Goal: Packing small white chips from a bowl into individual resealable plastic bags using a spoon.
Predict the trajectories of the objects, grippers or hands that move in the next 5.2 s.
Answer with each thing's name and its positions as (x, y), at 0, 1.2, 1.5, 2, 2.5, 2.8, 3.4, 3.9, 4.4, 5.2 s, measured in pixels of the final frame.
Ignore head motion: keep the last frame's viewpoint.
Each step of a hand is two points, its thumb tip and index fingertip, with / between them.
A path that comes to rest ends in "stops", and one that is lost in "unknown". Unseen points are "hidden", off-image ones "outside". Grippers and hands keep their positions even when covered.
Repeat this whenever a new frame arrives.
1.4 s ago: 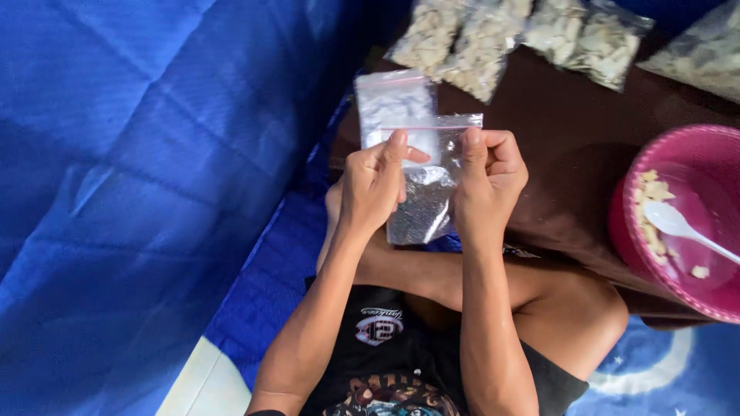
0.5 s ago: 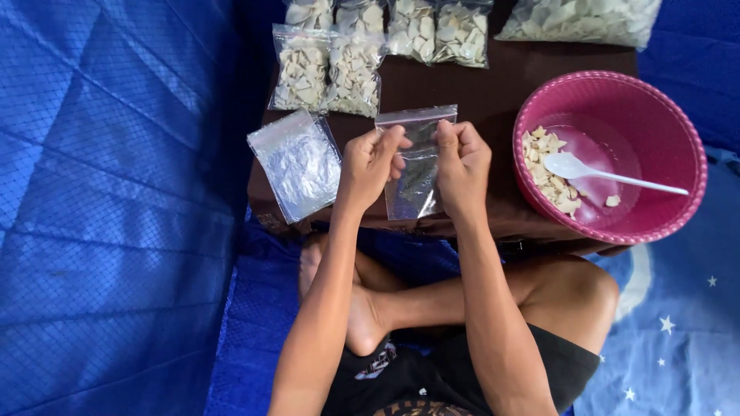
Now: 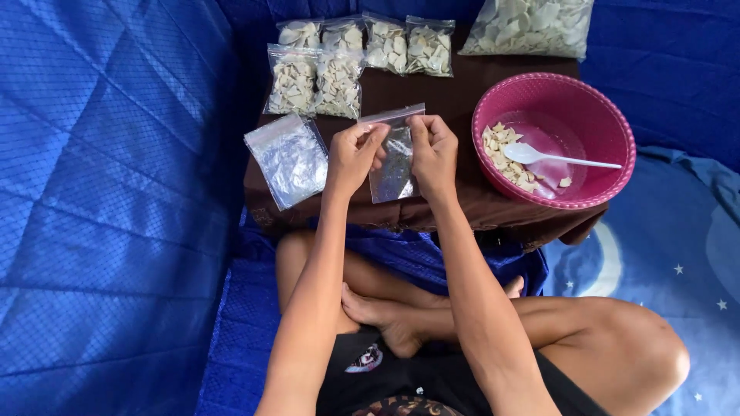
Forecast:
small clear resealable plastic bag: (393, 154) (403, 130) (379, 147) (398, 156) (388, 165) (392, 167) (390, 172) (390, 173) (393, 172) (396, 171)
left hand: (385, 129)/(387, 131) (384, 139)/(384, 140) (355, 127)/(358, 126) (393, 150)/(372, 113) (382, 139)/(365, 109) (388, 148)/(367, 118) (389, 144)/(369, 116) (387, 144)/(374, 122) stops
right hand: (417, 119)/(407, 123) (440, 112)/(439, 119) (414, 123)/(424, 101) (407, 135)/(416, 106) (401, 140)/(419, 129) (403, 139)/(422, 116) (398, 145)/(409, 120) (397, 146)/(405, 126) (400, 141)/(405, 123) (405, 140)/(410, 122)

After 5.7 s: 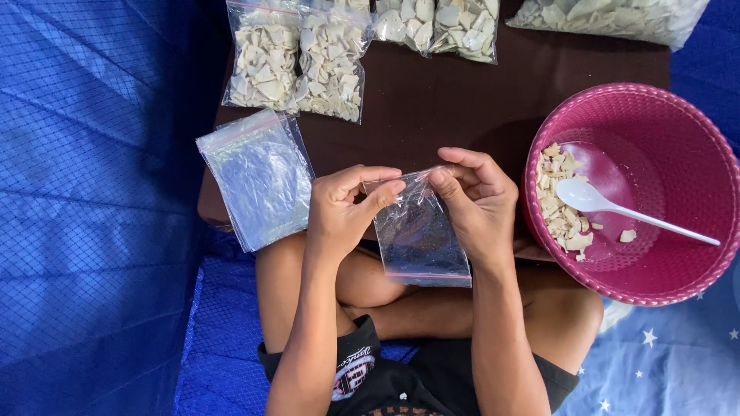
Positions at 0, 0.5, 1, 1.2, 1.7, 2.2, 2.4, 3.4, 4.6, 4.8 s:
small clear resealable plastic bag: (417, 226) (417, 227) (415, 213) (415, 215) (413, 217) (395, 235) (397, 253) (407, 307) (389, 241) (400, 237)
left hand: (408, 188)/(404, 172) (391, 178)/(391, 169) (395, 184)/(375, 148) (397, 184)/(384, 145) (393, 186)/(383, 150) (403, 231)/(365, 171) (411, 253)/(378, 212) (423, 318)/(412, 315) (320, 228)/(322, 213) (341, 218)/(349, 206)
right hand: (434, 175)/(444, 149) (437, 173)/(450, 150) (444, 171)/(464, 146) (440, 177)/(461, 148) (438, 178)/(460, 151) (424, 211)/(449, 180) (426, 227)/(457, 195) (437, 284)/(473, 261) (437, 240)/(450, 222) (439, 235)/(458, 195)

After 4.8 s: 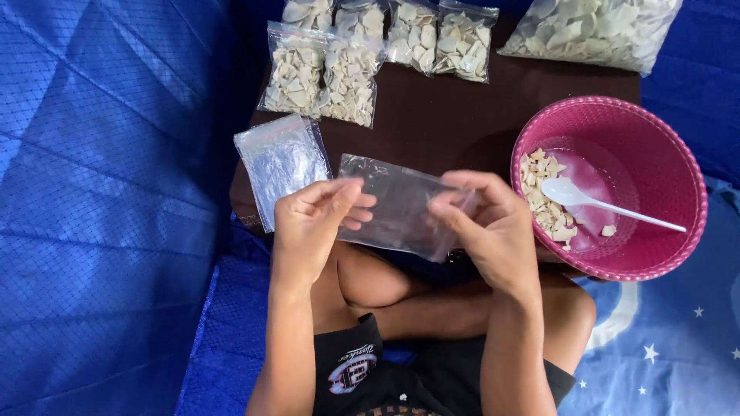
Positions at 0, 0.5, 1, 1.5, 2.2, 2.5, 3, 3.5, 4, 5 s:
small clear resealable plastic bag: (401, 208) (392, 208) (406, 208) (412, 219) (417, 236) (416, 251) (399, 261) (417, 260) (422, 255) (429, 277)
left hand: (353, 188)/(359, 183) (337, 184)/(351, 178) (363, 217)/(338, 174) (403, 214)/(383, 162) (421, 238)/(404, 181) (412, 237)/(409, 183) (398, 307)/(429, 245) (415, 295)/(389, 273) (439, 312)/(453, 200) (455, 293)/(438, 237)
right hand: (433, 207)/(449, 176) (438, 202)/(459, 160) (450, 205)/(456, 192) (505, 236)/(514, 230) (437, 221)/(440, 206) (431, 224)/(431, 221) (435, 262)/(432, 262) (455, 273)/(454, 283) (437, 259)/(429, 229) (442, 280)/(458, 270)

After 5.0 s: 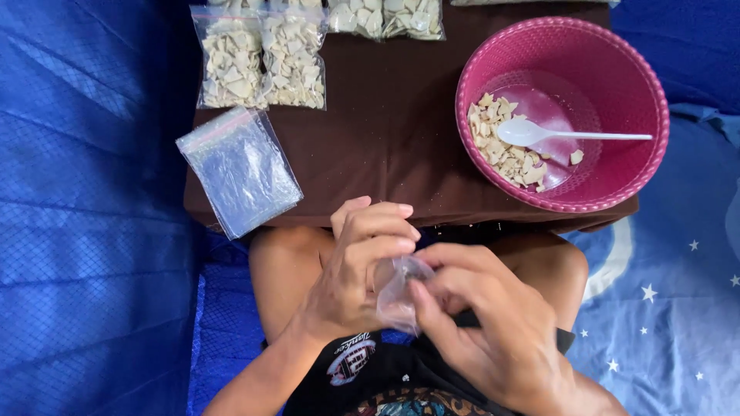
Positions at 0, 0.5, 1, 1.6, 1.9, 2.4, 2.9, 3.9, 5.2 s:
small clear resealable plastic bag: (400, 291) (405, 292) (401, 243) (414, 245) (416, 243) (431, 210) (451, 182) (479, 176) (466, 152)
white plastic spoon: (564, 135) (564, 135) (564, 135) (564, 135) (564, 135) (564, 135) (575, 136) (549, 105) (575, 135)
left hand: (434, 299)/(406, 246) (443, 291)/(425, 246) (427, 283)/(420, 198) (431, 280)/(437, 195) (430, 276)/(438, 189) (447, 248)/(459, 153) (469, 230)/(465, 120) (474, 214)/(503, 113) (477, 208)/(482, 93)
right hand: (414, 294)/(429, 285) (427, 293)/(421, 267) (396, 271)/(402, 239) (430, 253)/(423, 228) (432, 248)/(424, 218) (453, 218)/(424, 193) (590, 164)/(588, 118) (576, 130)/(547, 115) (622, 146)/(599, 135)

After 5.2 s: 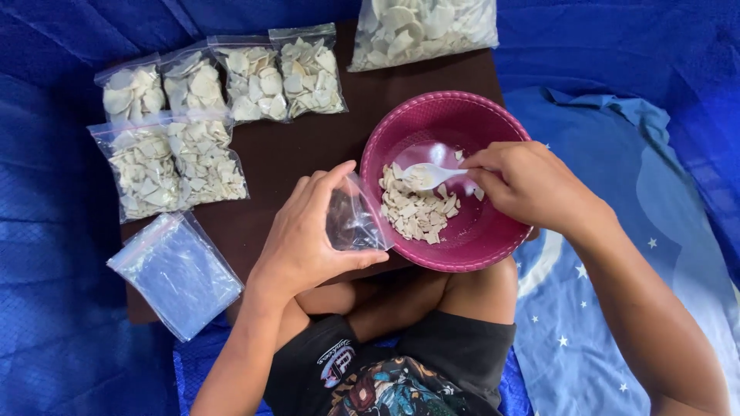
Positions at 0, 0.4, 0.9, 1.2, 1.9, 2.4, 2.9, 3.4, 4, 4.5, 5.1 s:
small clear resealable plastic bag: (355, 215) (362, 220) (326, 220) (313, 216) (268, 204) (277, 201) (297, 214) (280, 235) (307, 241) (295, 234) (316, 219)
white plastic spoon: (451, 172) (442, 183) (345, 189) (330, 187) (390, 160) (462, 174) (374, 170) (283, 222) (304, 218) (304, 216) (327, 218)
left hand: (379, 258)/(353, 166) (383, 257)/(361, 169) (357, 239)/(350, 156) (352, 234)/(330, 141) (281, 199)/(271, 128) (282, 194)/(271, 113) (317, 219)/(304, 145) (229, 262)/(285, 215) (286, 241)/(305, 226) (275, 225)/(267, 227) (353, 275)/(308, 158)
right hand: (485, 177)/(470, 169) (483, 189)/(459, 178) (380, 187)/(379, 176) (367, 184)/(363, 168) (431, 163)/(419, 139) (502, 173)/(497, 159) (381, 197)/(362, 162) (316, 215)/(311, 223) (334, 213)/(328, 230) (328, 203)/(323, 214) (339, 208)/(331, 216)

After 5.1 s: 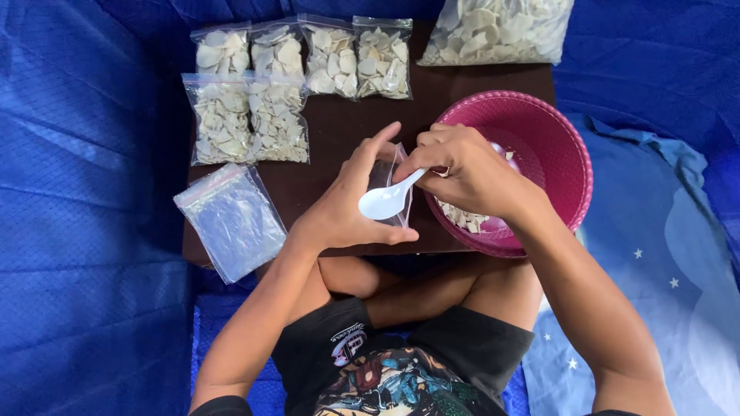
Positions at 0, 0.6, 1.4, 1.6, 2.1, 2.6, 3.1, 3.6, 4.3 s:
small clear resealable plastic bag: (391, 185) (397, 182) (408, 190) (409, 189) (402, 196) (393, 193) (411, 173) (427, 174) (416, 191)
white plastic spoon: (407, 183) (537, 142) (503, 160) (470, 171) (411, 174) (420, 175) (503, 148) (539, 152) (527, 178)
left hand: (414, 244)/(394, 128) (396, 212)/(404, 137) (405, 222)/(416, 142) (407, 220)/(415, 139) (412, 227)/(411, 122) (397, 169)/(410, 131) (401, 151)/(409, 122) (439, 204)/(423, 130) (430, 231)/(419, 135)
right hand: (415, 178)/(407, 184) (553, 139)/(557, 132) (529, 166)/(519, 157) (493, 172)/(488, 164) (434, 170)/(428, 165) (447, 169)/(436, 161) (535, 155)/(528, 141) (569, 157)/(563, 148) (553, 179)/(547, 182)

